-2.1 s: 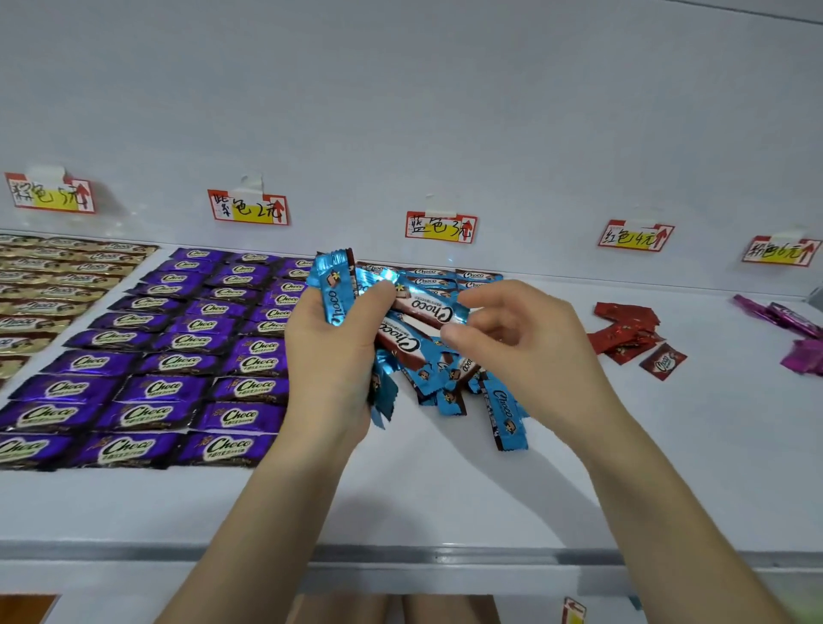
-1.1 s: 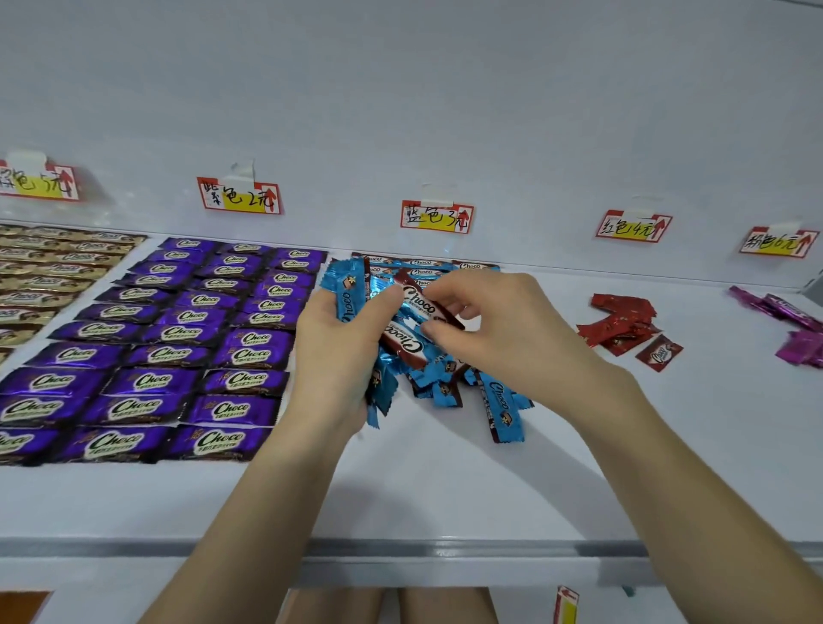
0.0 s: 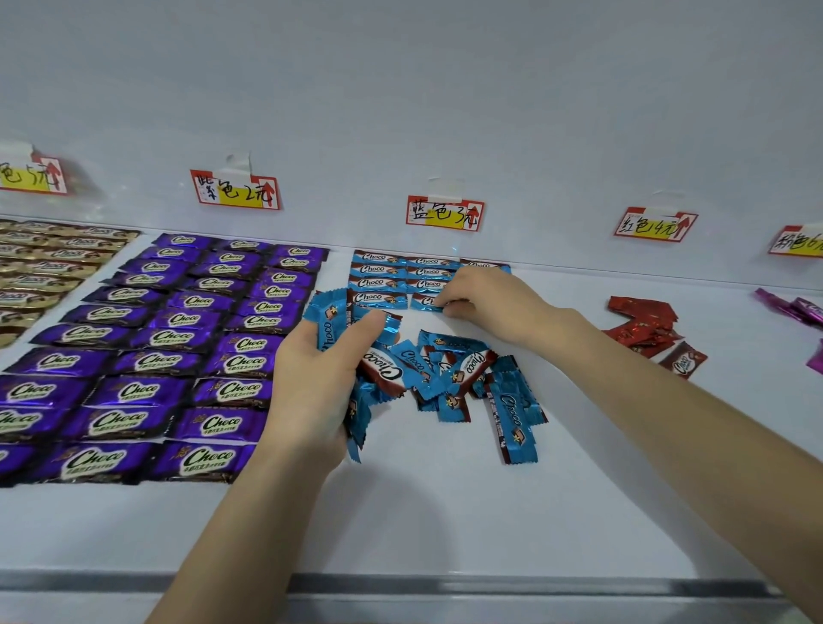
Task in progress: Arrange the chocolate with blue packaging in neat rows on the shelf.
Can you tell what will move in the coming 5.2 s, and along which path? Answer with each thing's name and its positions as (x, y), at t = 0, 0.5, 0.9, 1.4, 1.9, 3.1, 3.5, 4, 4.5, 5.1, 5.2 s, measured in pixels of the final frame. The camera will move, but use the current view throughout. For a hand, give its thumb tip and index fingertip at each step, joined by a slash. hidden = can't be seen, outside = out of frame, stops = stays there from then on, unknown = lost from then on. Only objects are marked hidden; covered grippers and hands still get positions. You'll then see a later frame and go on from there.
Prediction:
blue Choco bar: hidden hidden hidden (445, 318) (470, 321) (504, 309) (496, 307) (493, 304) (490, 304) stops
blue Choco bar: hidden hidden hidden hidden hidden hidden hidden hidden (423, 356) (374, 351) (365, 353)
bunch of blue Choco bars: (358, 358) (360, 359) (377, 354) (378, 358) (406, 376) (390, 362) (389, 360) (388, 362) (369, 349) (308, 372) (304, 370)
left hand: (381, 303)/(368, 308) (389, 306)/(373, 311) (403, 300)/(403, 290) (411, 301)/(408, 294) (450, 325)/(437, 311) (415, 308)/(414, 312) (414, 307)/(413, 315) (413, 309)/(412, 315) (395, 290)/(395, 292) (350, 307)/(342, 338) (338, 304)/(333, 339)
right hand: (443, 303)/(431, 300) (440, 296)/(427, 295) (411, 266)/(407, 280) (477, 329)/(468, 302) (498, 318)/(513, 288) (503, 311)/(497, 301) (499, 307)/(489, 299) (496, 299)/(486, 296) (415, 327)/(408, 329) (377, 348)/(381, 339) (375, 337)/(375, 332)

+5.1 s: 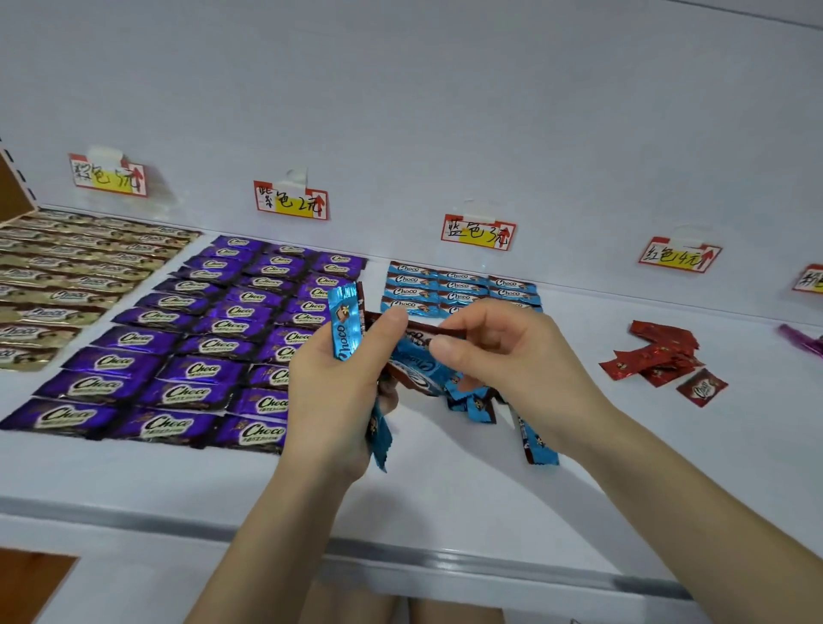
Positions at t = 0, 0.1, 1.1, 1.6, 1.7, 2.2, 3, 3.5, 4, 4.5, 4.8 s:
blue Choco bar: (422, 345) (415, 346) (432, 312) (404, 324) stops
blue Choco bar: hidden hidden (398, 379) (395, 374) (395, 374) (393, 368) (435, 328) (453, 351) (452, 346) (469, 326) (465, 329)
bunch of blue Choco bars: (361, 360) (358, 358) (343, 388) (341, 380) (341, 380) (338, 379) (368, 370) (378, 366) (394, 376) stops
left hand: (400, 307)/(393, 332) (391, 303)/(385, 333) (376, 334)/(371, 362) (372, 329)/(366, 361) (372, 330)/(366, 362) (367, 327)/(361, 354) (403, 336)/(400, 337) (414, 332)/(419, 342) (429, 341)/(437, 351) (422, 333)/(421, 345) (422, 334)/(421, 344)
right hand: (424, 343)/(430, 335) (422, 333)/(424, 328) (428, 318)/(422, 309) (417, 321)/(411, 328) (412, 319)/(406, 323) (404, 299)/(398, 302) (439, 329)/(436, 320) (441, 337)/(444, 320) (449, 360)/(447, 345) (474, 329)/(463, 322) (469, 330)/(458, 325)

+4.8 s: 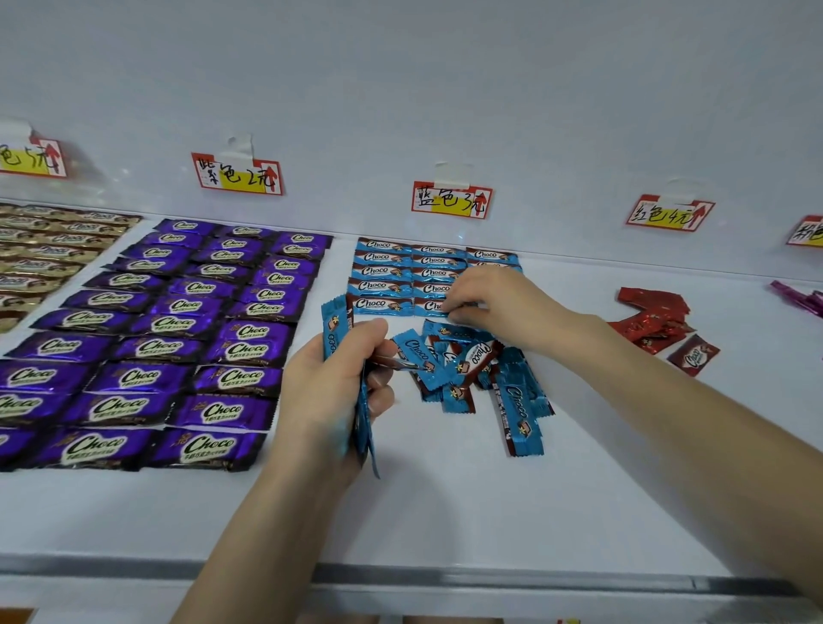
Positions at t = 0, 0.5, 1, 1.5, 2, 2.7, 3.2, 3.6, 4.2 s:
blue Choco bar: (396, 363) (396, 363) (421, 361) (431, 348) (463, 330) (547, 293) (513, 313) (506, 310) (511, 314)
blue Choco bar: hidden hidden hidden hidden hidden (418, 307) (413, 319) (415, 320) (452, 293)
bunch of blue Choco bars: (352, 373) (352, 373) (353, 357) (339, 364) (373, 379) (395, 408) (382, 392) (382, 393) (393, 416)
left hand: (386, 321)/(385, 333) (384, 322)/(382, 333) (390, 301)/(392, 309) (385, 310)/(381, 316) (432, 326)/(435, 334) (459, 288)/(431, 329) (399, 307)/(416, 323) (402, 306)/(424, 321) (433, 285)/(450, 317)
right hand: (445, 310)/(434, 304) (442, 306)/(431, 298) (398, 323)/(390, 332) (434, 307)/(420, 305) (466, 297)/(486, 277) (535, 298)/(527, 283) (515, 316)/(504, 306) (510, 311)/(498, 301) (486, 263)/(474, 259)

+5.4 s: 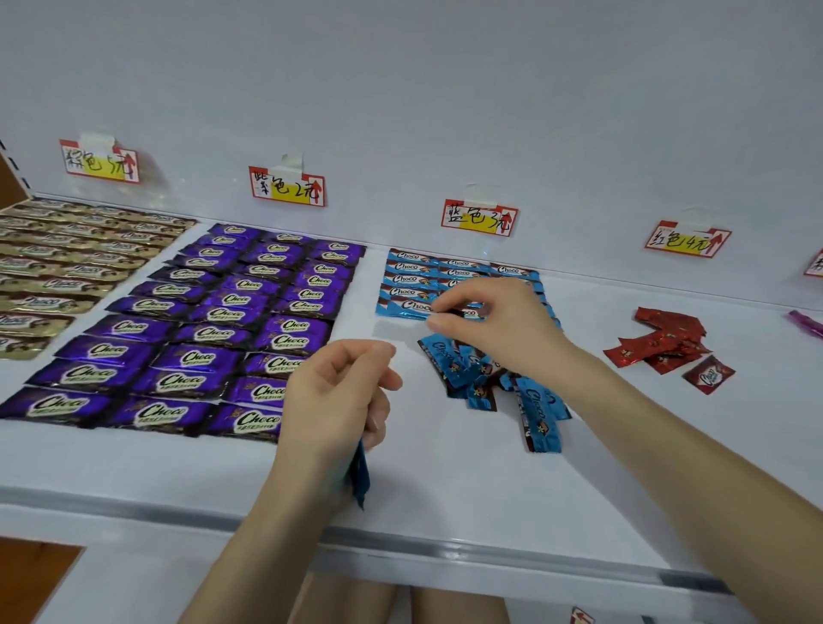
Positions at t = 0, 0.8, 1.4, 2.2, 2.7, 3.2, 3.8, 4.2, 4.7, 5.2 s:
blue Choco bar: (457, 313) (415, 338) (399, 329) (401, 327) (422, 336) stops
bunch of blue Choco bars: (359, 473) (357, 474) (356, 474) (357, 474) (372, 465) (426, 416) (511, 450) (522, 456) (471, 375) (479, 382)
pile of blue Choco bars: (489, 383) (489, 396) (486, 393) (486, 393) (498, 391) (524, 397) (616, 367) (613, 307) (599, 280) (535, 254)
left hand: (383, 344)/(394, 359) (380, 347)/(391, 359) (383, 346)/(391, 362) (382, 347)/(390, 361) (398, 344)/(406, 356) (426, 299)/(443, 318) (610, 322)/(543, 347) (587, 321)/(545, 314) (449, 286)/(473, 308) (448, 297)/(499, 298)
right hand: (425, 313)/(421, 306) (416, 346)/(418, 337) (408, 328)/(405, 332) (423, 306)/(418, 304) (460, 388)/(466, 344) (485, 383)/(494, 337) (575, 311)/(560, 312) (574, 277)/(559, 279) (563, 250)/(559, 265) (504, 233)/(502, 238)

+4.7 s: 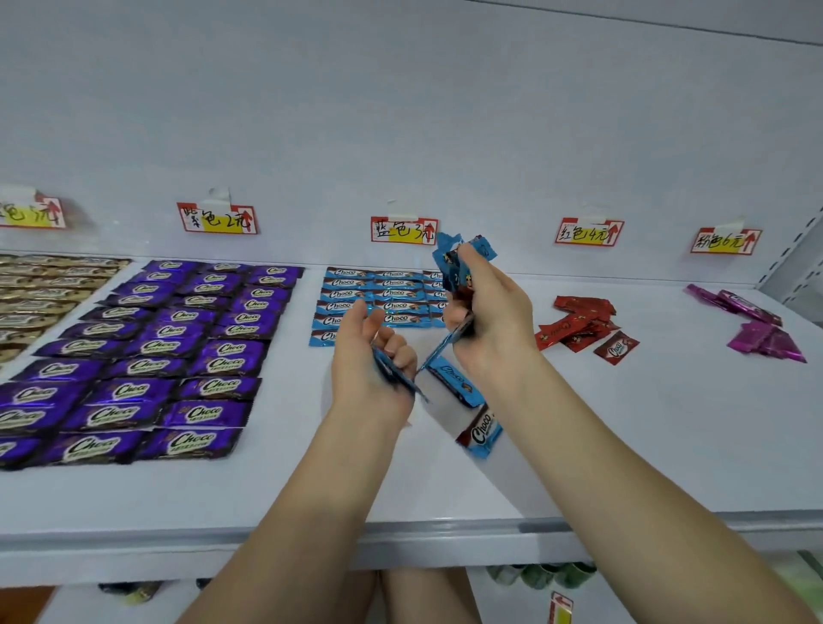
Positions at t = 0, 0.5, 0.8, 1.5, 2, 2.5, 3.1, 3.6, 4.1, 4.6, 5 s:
bunch of blue Choco bars: (395, 372) (401, 376) (400, 373) (391, 366) (397, 377) (381, 400) (356, 404) (339, 379) (320, 398) stops
pile of blue Choco bars: (458, 270) (396, 254) (413, 226) hidden hidden hidden hidden hidden hidden hidden hidden
blue Choco bar: (482, 431) (482, 431) (482, 431) (482, 431) (482, 431) (481, 377) (443, 344) (382, 330) (415, 345) (408, 338) (401, 334)
blue Choco bar: (455, 382) (455, 382) (455, 382) (455, 382) (455, 382) (455, 382) (424, 363) (370, 359) (338, 376) stops
left hand: (367, 294)/(388, 310) (363, 303)/(411, 299) (353, 292)/(409, 290) (379, 291)/(409, 282) (397, 314)/(426, 327) (392, 320)/(396, 337) (381, 319)/(380, 343) (366, 314)/(366, 311) (332, 343)/(331, 328) (335, 340)/(339, 330) (335, 341)/(340, 331)
right hand: (457, 250)/(453, 264) (400, 241)/(400, 245) (421, 211)/(421, 208) (390, 304)/(366, 283) (451, 336)/(443, 331) (459, 389)/(475, 391) (423, 360)/(422, 340) (368, 349)/(359, 326) (417, 352)/(414, 340) (408, 335)/(403, 334) (390, 336)/(390, 326)

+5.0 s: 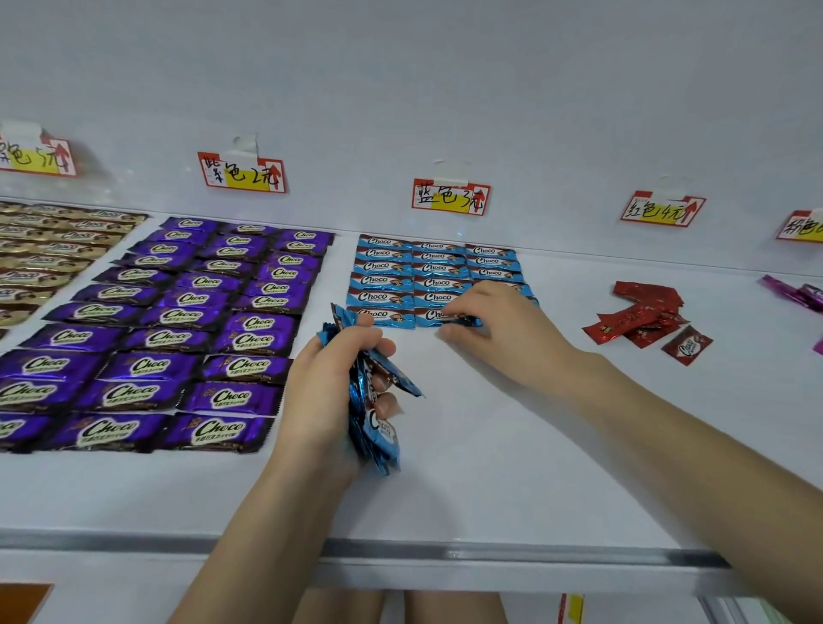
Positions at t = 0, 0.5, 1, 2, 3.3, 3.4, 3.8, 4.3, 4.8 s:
bunch of blue Choco bars: (368, 392) (367, 393) (373, 382) (390, 397) (410, 400) (408, 401) (394, 398) stops
blue Choco bar: (392, 372) (391, 371) (406, 360) (456, 345) (517, 322) (515, 321) (501, 322) hidden hidden
left hand: (381, 326)/(385, 313) (381, 328)/(383, 315) (392, 303)/(390, 292) (422, 331)/(422, 309) (437, 328)/(437, 326) (436, 329)/(435, 329) (417, 324)/(419, 328) stops
right hand: (436, 319)/(433, 306) (433, 325)/(433, 305) (398, 358)/(400, 372) (480, 339)/(487, 325) (520, 320)/(513, 320) (521, 321)/(517, 323) (472, 327)/(467, 313) (465, 334)/(457, 322) (453, 332)/(440, 311)

